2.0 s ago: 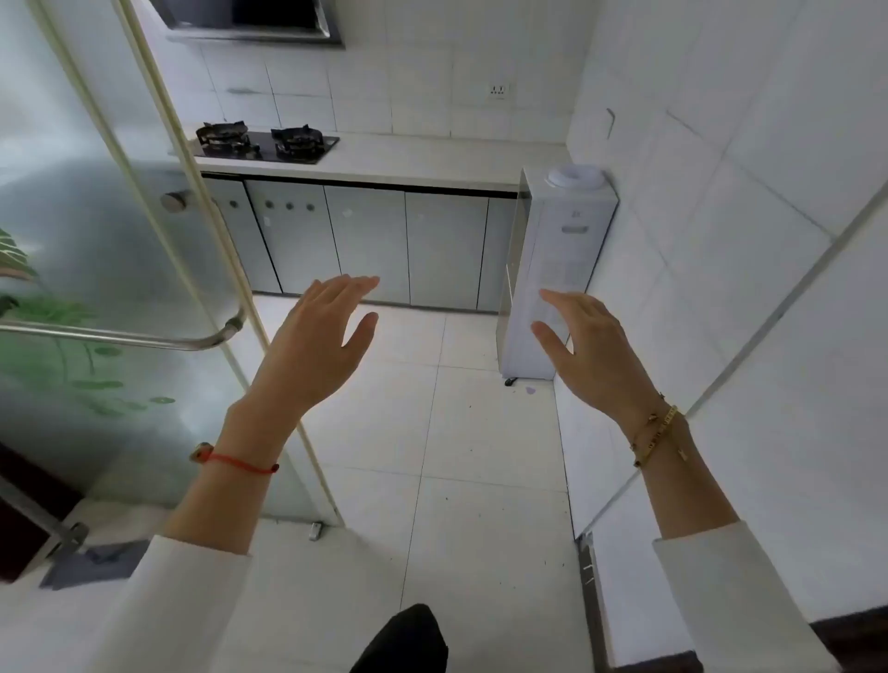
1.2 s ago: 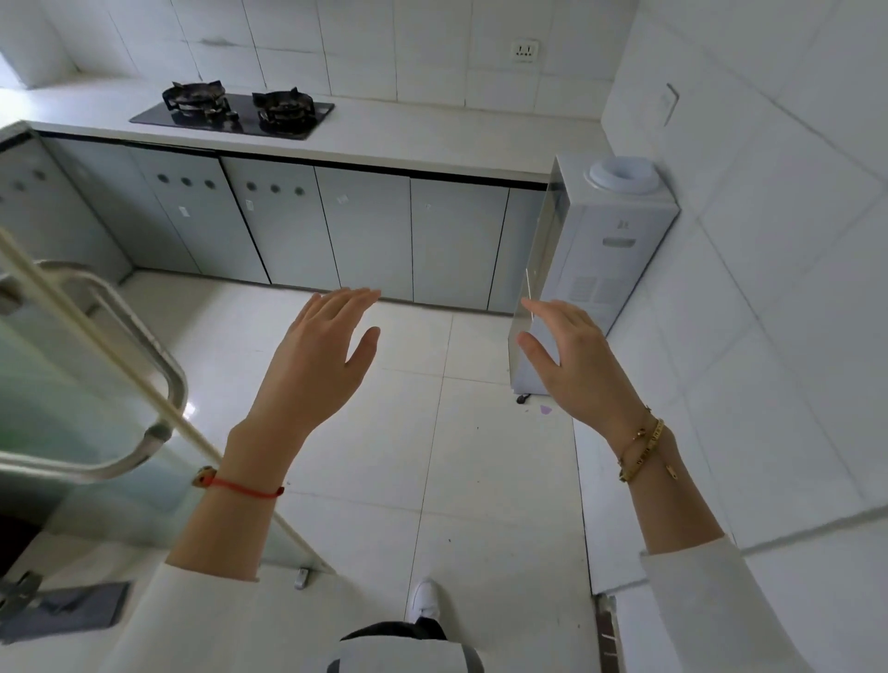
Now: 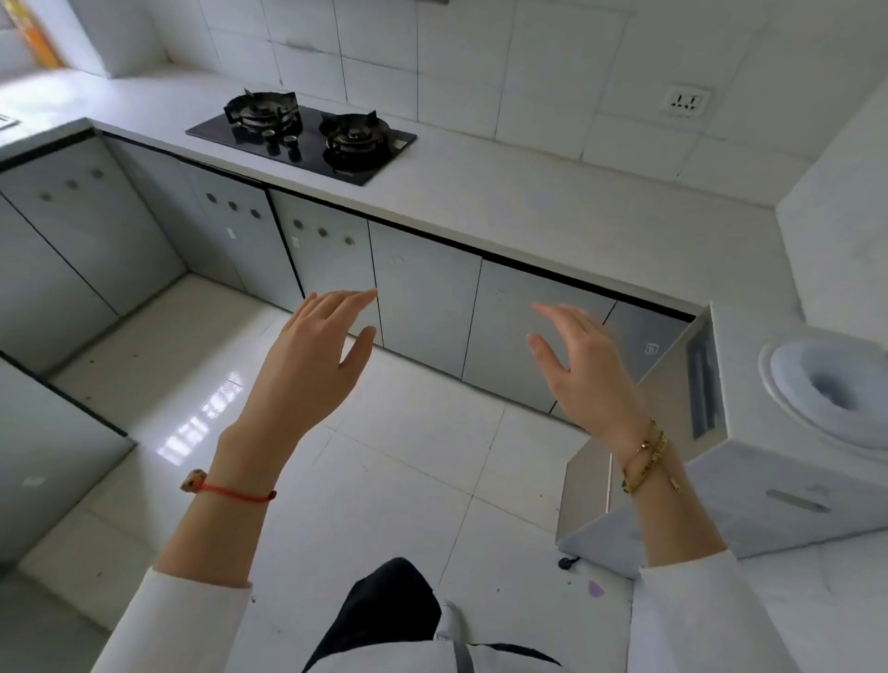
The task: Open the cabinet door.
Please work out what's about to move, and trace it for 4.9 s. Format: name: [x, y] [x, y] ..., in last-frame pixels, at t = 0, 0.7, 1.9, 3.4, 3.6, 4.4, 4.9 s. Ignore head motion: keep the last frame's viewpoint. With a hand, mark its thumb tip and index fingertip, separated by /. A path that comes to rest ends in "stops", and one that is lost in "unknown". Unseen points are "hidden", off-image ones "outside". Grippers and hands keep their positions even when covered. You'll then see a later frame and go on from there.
left hand: [370, 332]/[370, 294] [390, 186]/[390, 168] [430, 186]/[430, 175] [463, 262]/[466, 256] [466, 259]/[469, 252] [459, 265]/[463, 262] [447, 300]/[434, 282]
right hand: [533, 336]/[537, 307] [492, 195]/[495, 182] [502, 195]/[503, 186] [484, 271]/[488, 257] [481, 270]/[486, 256] [472, 274]/[476, 258] [449, 292]/[448, 277]

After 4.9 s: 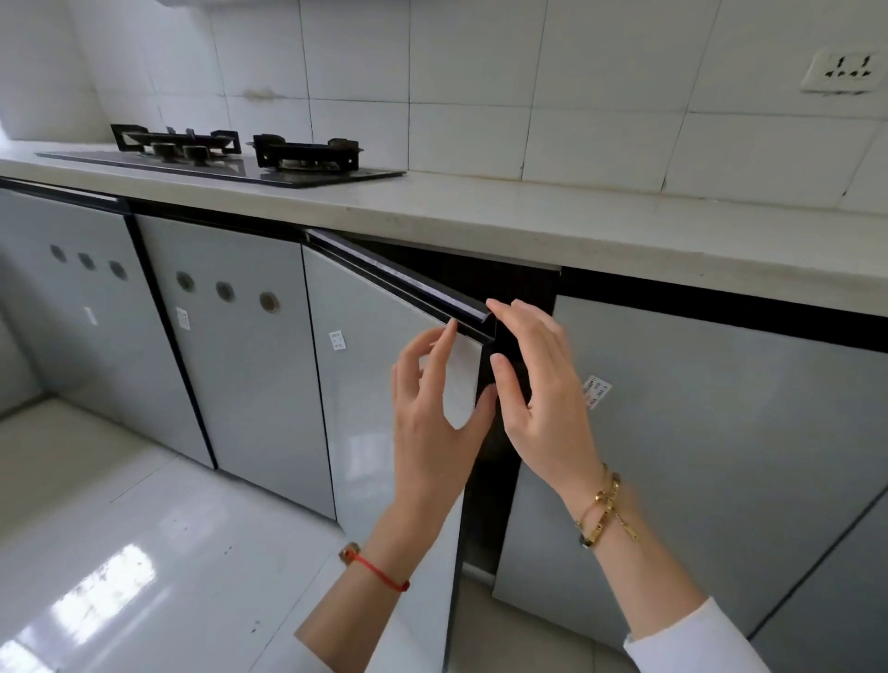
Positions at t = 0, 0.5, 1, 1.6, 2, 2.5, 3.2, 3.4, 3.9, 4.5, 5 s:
grey cabinet door with black frame: [388, 441] [351, 446] [279, 456] [231, 451] [216, 433] [224, 440] [229, 418] stops
grey cabinet door with black frame: [666, 472] [666, 472] [666, 472] [666, 472] [666, 472] [666, 472] [666, 472] [666, 472] [666, 472] [678, 451] [634, 518]
left hand: [490, 383]/[451, 325] [399, 429]/[353, 365] [217, 449]/[162, 380] [10, 430]/outside outside outside [236, 366]/[200, 299] [341, 359]/[329, 305] [537, 332]/[529, 294] [551, 336]/[555, 314] [563, 402]/[569, 380]
right hand: [498, 352]/[497, 304] [391, 381]/[381, 326] [209, 388]/[179, 330] outside outside outside [284, 344]/[292, 282] [401, 334]/[413, 284] [576, 311]/[593, 264] [568, 315]/[585, 267] [573, 369]/[609, 308]

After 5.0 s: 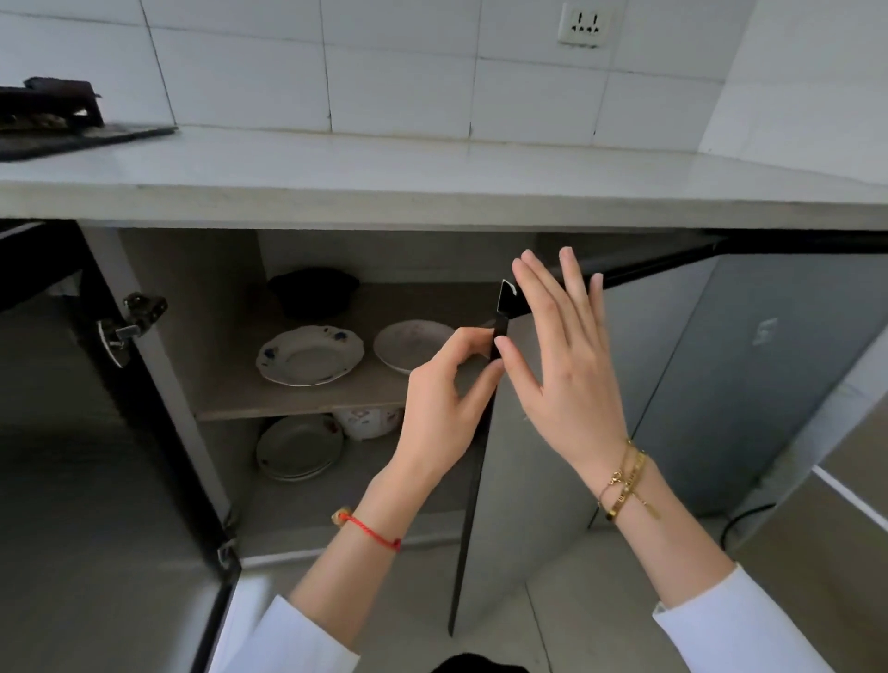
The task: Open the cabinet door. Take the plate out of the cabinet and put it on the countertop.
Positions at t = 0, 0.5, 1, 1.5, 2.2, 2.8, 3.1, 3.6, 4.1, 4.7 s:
grey cabinet door with black frame: [569, 437] [624, 484] [767, 545] [832, 543] [852, 512] [856, 517] [866, 532] [700, 556] stops
left hand: [501, 362]/[499, 339] [631, 447]/[614, 419] [801, 526]/[809, 477] outside outside outside outside [645, 435]/[651, 357] [319, 431]/[300, 370] [251, 375]/[227, 351]
right hand: [504, 328]/[526, 261] [627, 401]/[668, 323] [824, 466]/outside outside outside outside outside [738, 411]/[760, 344] [447, 400]/[451, 353] [352, 356]/[355, 356]

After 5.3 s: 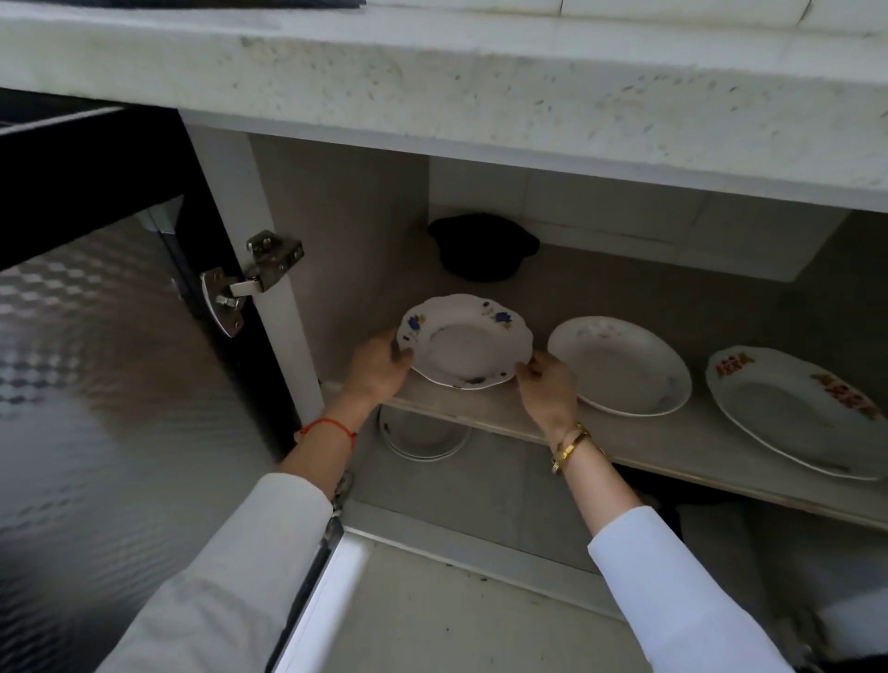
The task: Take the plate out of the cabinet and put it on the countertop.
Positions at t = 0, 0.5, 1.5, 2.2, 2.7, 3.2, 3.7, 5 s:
scalloped white plate with blue flowers: [463, 341] [462, 357] [427, 528] hidden outside outside outside [439, 11]
left hand: [410, 352]/[409, 333] [406, 377]/[413, 356] [271, 659]/[244, 529] unknown
right hand: [521, 366]/[517, 370] [519, 390]/[510, 382] [577, 630]/[574, 547] unknown

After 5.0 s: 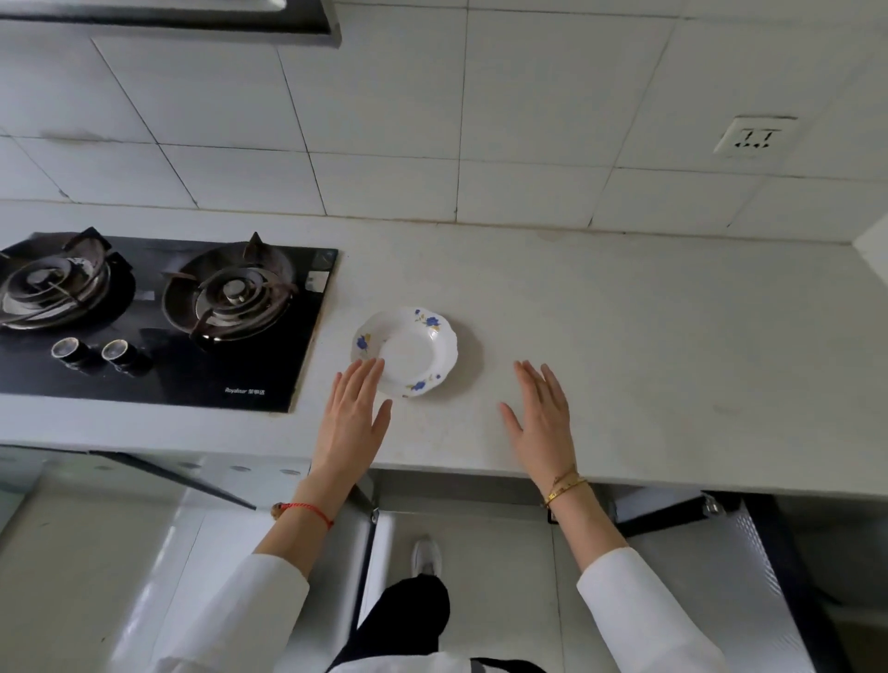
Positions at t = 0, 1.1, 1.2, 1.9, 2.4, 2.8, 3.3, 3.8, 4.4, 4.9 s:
round white plate with pale pink flowers: [510, 452] [510, 452] [510, 452] [510, 452] [510, 452] [510, 450] [512, 489] [512, 527] [501, 507] [499, 533]
left hand: [386, 402]/[376, 362] [477, 556]/[474, 523] [473, 534]/[471, 503] [468, 462]/[465, 444] [478, 432]/[467, 418] [477, 433]/[472, 423] [477, 473]/[476, 459] [475, 509]/[473, 492] [469, 502]/[464, 483] [465, 545]/[455, 523]
right hand: [503, 402]/[520, 367] [587, 560]/[594, 530] [576, 537]/[581, 511] [540, 464]/[547, 450] [534, 441]/[540, 438] [534, 438]/[537, 438] [536, 478]/[536, 470] [538, 515]/[537, 504] [529, 508]/[530, 494] [533, 549]/[533, 531]

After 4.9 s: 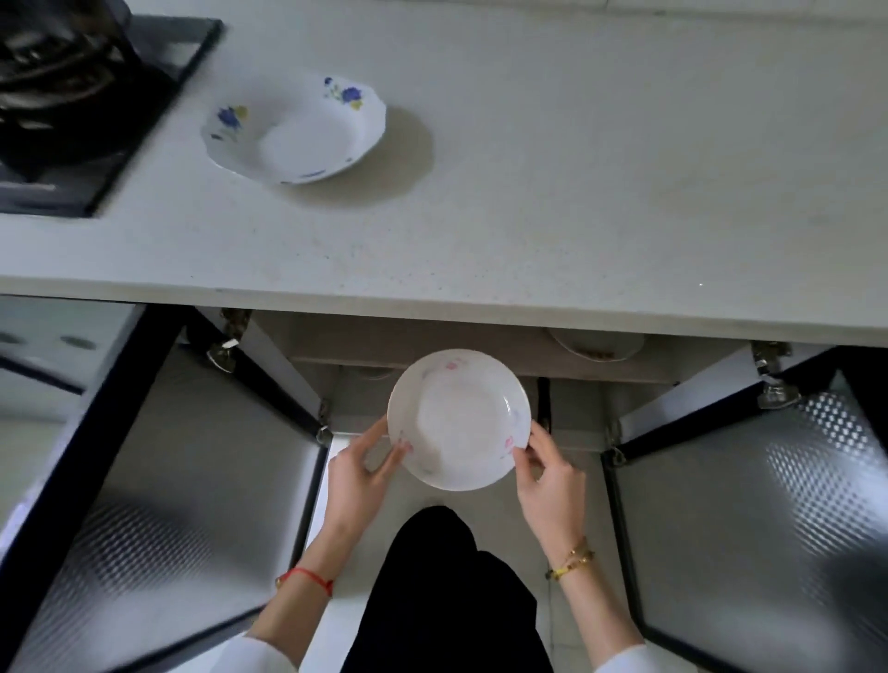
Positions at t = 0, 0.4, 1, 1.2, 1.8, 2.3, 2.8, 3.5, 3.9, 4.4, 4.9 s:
round white plate with pale pink flowers: [458, 419] [462, 485] [615, 409] [616, 270] [525, 90] [505, 122] [489, 128] [490, 142] stops
left hand: [409, 443]/[399, 415] [389, 522]/[377, 475] [438, 482]/[433, 406] [451, 341]/[438, 274] [441, 127]/[430, 111] [441, 148]/[428, 134] [436, 144]/[429, 135] [430, 82]/[411, 44] [420, 42]/outside [458, 61]/outside [719, 345]/[683, 188]
right hand: [514, 450]/[516, 425] [549, 521]/[545, 482] [742, 482]/[726, 407] [742, 363]/[725, 306] [618, 141]/[612, 123] [581, 142]/[582, 133] [561, 136]/[560, 126] [575, 98]/[610, 67] [631, 32]/outside [787, 44]/outside outside

